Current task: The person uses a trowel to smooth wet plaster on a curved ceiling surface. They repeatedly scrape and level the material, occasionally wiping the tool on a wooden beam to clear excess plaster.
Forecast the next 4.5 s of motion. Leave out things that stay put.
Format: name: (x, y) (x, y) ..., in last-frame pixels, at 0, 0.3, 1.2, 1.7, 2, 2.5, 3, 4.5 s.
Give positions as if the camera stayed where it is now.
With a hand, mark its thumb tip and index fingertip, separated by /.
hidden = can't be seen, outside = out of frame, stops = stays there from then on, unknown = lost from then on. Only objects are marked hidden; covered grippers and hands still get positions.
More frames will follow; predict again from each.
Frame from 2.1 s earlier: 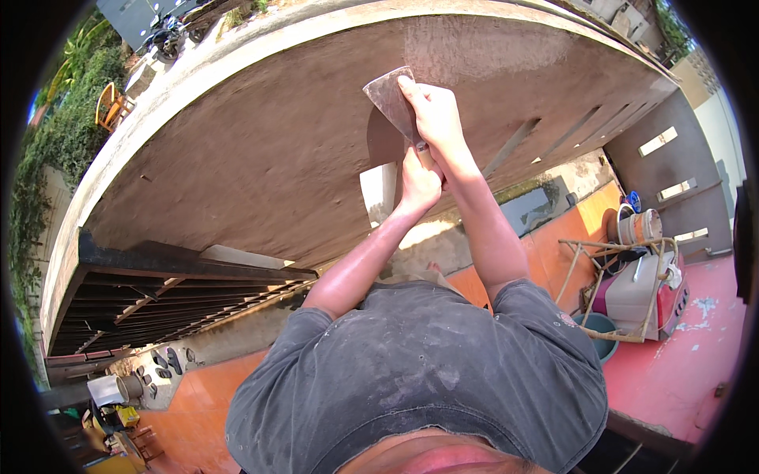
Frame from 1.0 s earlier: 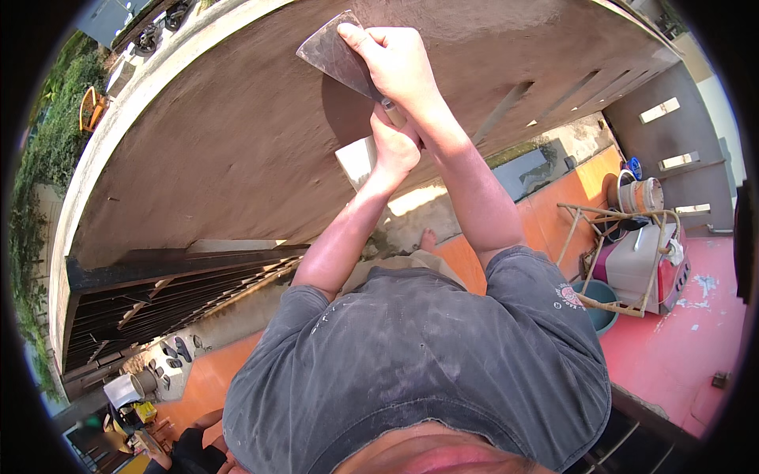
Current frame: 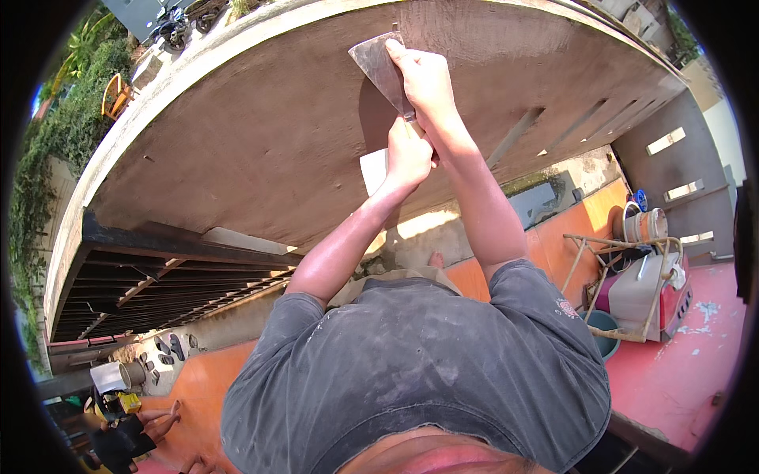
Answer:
metal putty knife with wooden handle: (387, 78) (389, 82) (388, 67) (394, 67) (406, 111) (418, 158) (434, 163) (433, 96)
left hand: (435, 125)/(423, 117) (434, 129)/(424, 123) (434, 114)/(425, 112) (428, 123)/(418, 119) (431, 164)/(417, 165) (435, 210)/(424, 208) (452, 215)/(450, 196) (415, 80)/(441, 104)
right hand: (387, 43)/(395, 73) (390, 48)/(401, 81) (390, 27)/(398, 62) (398, 36)/(404, 70) (423, 74)/(419, 72) (463, 146)/(447, 153) (443, 195)/(436, 186) (450, 125)/(467, 153)

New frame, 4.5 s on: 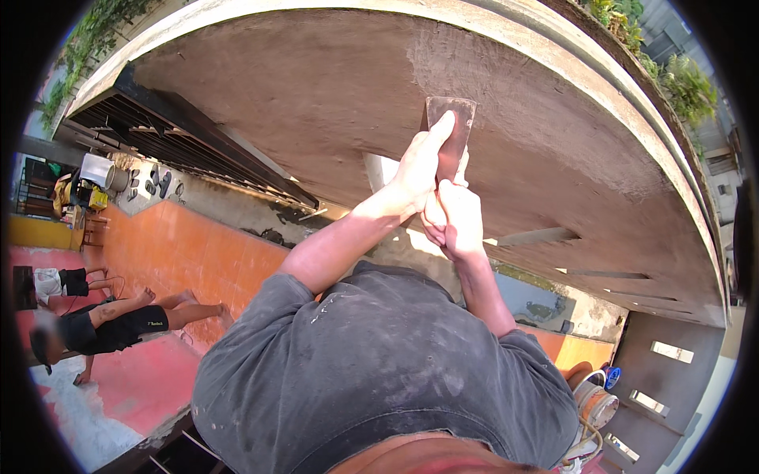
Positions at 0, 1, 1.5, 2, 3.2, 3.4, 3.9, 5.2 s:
metal putty knife with wooden handle: (451, 142) (438, 106) (433, 90) (435, 86) (411, 173) (406, 198) (364, 205) (411, 316)
left hand: (445, 114)/(454, 155) (433, 81)/(446, 119) (436, 58)/(441, 107) (442, 52)/(442, 103) (409, 147)/(428, 166) (397, 211)/(412, 202) (343, 232)/(361, 209) (388, 340)/(409, 324)
right hand: (445, 181)/(441, 218) (425, 153)/(420, 190) (421, 135)/(410, 164) (423, 128)/(408, 158) (414, 202)/(408, 207) (406, 232)/(395, 232) (351, 246)/(347, 230) (414, 345)/(430, 322)

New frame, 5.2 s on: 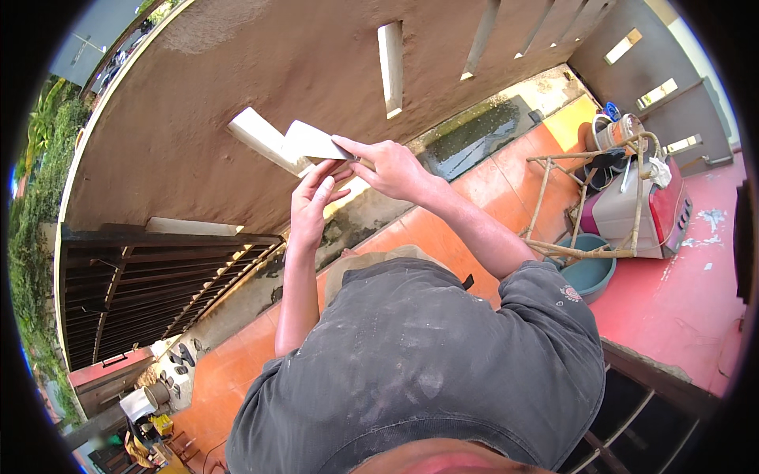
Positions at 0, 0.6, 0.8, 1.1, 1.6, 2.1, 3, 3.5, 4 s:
metal putty knife with wooden handle: (320, 145) (306, 112) (295, 119) (268, 100) (210, 94) (210, 81) (200, 68) (192, 56) (203, 75)
left hand: (329, 178)/(334, 157) (299, 160)/(290, 124) (282, 163)/(274, 128) (259, 160)/(253, 132) (219, 110)/(235, 96) (208, 70)/(231, 72) (193, 57)/(217, 59) (188, 48)/(212, 49) (200, 64)/(224, 64)
right hand: (355, 165)/(337, 134) (323, 148)/(320, 125) (306, 145)/(309, 117) (277, 132)/(285, 88) (228, 122)/(225, 83) (233, 105)/(225, 76) (226, 92)/(209, 62) (224, 82)/(204, 52) (229, 99)/(219, 65)

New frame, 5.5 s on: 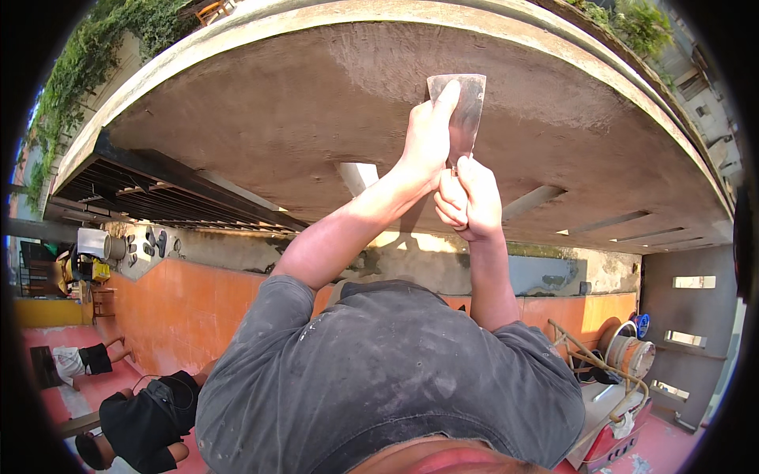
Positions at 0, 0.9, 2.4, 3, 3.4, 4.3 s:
metal putty knife with wooden handle: (460, 120) (415, 116) (385, 112) (390, 119) (380, 107) (369, 90)
left hand: (451, 85)/(464, 111) (393, 81)/(417, 104) (380, 81)/(394, 108) (378, 80)/(401, 99) (371, 70)/(390, 95) (359, 47)/(377, 77)
right hand: (467, 159)/(458, 182) (422, 149)/(416, 172) (386, 150)/(377, 172) (390, 151)/(380, 173) (379, 144)/(368, 165) (369, 124)/(357, 143)

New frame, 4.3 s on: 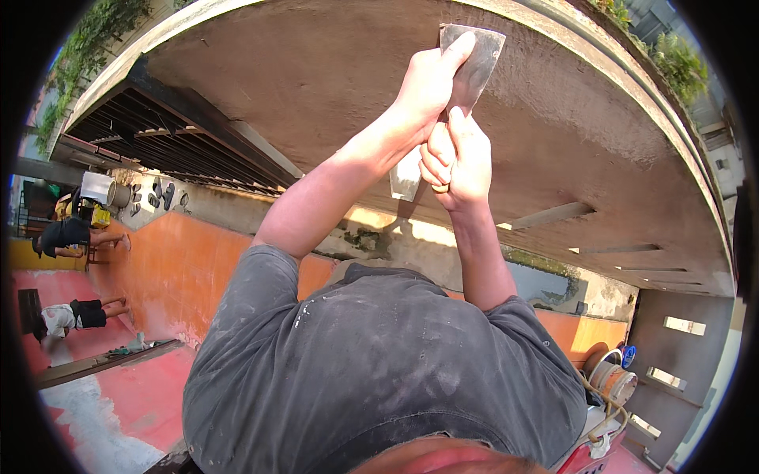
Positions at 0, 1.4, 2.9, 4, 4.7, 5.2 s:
metal putty knife with wooden handle: (468, 75) (398, 185) (441, 146) (446, 92) (446, 91) (433, 91)
left hand: (469, 32)/(474, 65) (341, 171)/(356, 165) (372, 160)/(384, 156) (444, 107)/(461, 96) (434, 99)/(446, 93) (421, 92)/(435, 84)
right hand: (461, 107)/(445, 122) (398, 220)/(386, 217) (442, 179)/(431, 186) (452, 136)/(458, 99) (453, 128)/(438, 107) (443, 123)/(427, 100)

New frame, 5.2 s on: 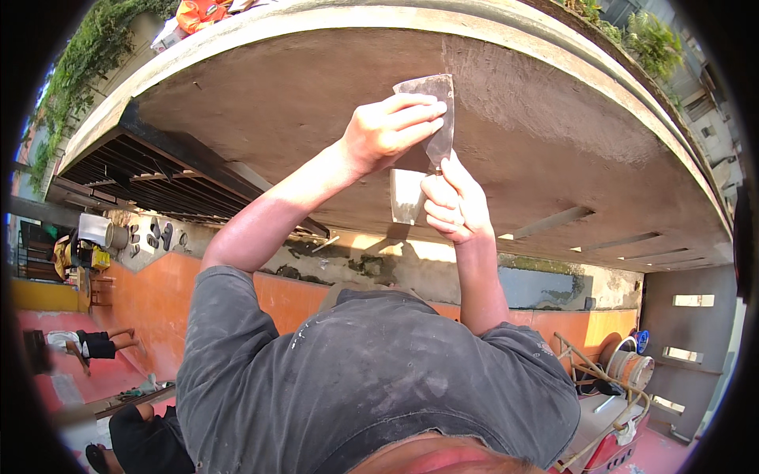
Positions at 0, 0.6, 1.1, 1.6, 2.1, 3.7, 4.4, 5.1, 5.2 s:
metal putty knife with wooden handle: (434, 122) (430, 92) (431, 90) (432, 125) (434, 132) (441, 143) (442, 155) (448, 104) (441, 125)
left hand: (422, 124)/(436, 115) (418, 103)/(433, 96) (419, 92)/(432, 85) (421, 129)/(435, 120) (424, 139)/(437, 130) (431, 149)/(443, 141) (434, 157)/(445, 150) (433, 115)/(447, 109) (429, 123)/(447, 119)
right hand: (447, 154)/(428, 132) (441, 140)/(425, 117) (442, 131)/(427, 110) (443, 162)/(430, 144) (445, 165)/(432, 149) (450, 178)/(436, 160) (452, 185)/(439, 169) (452, 149)/(439, 129) (448, 155)/(437, 135)

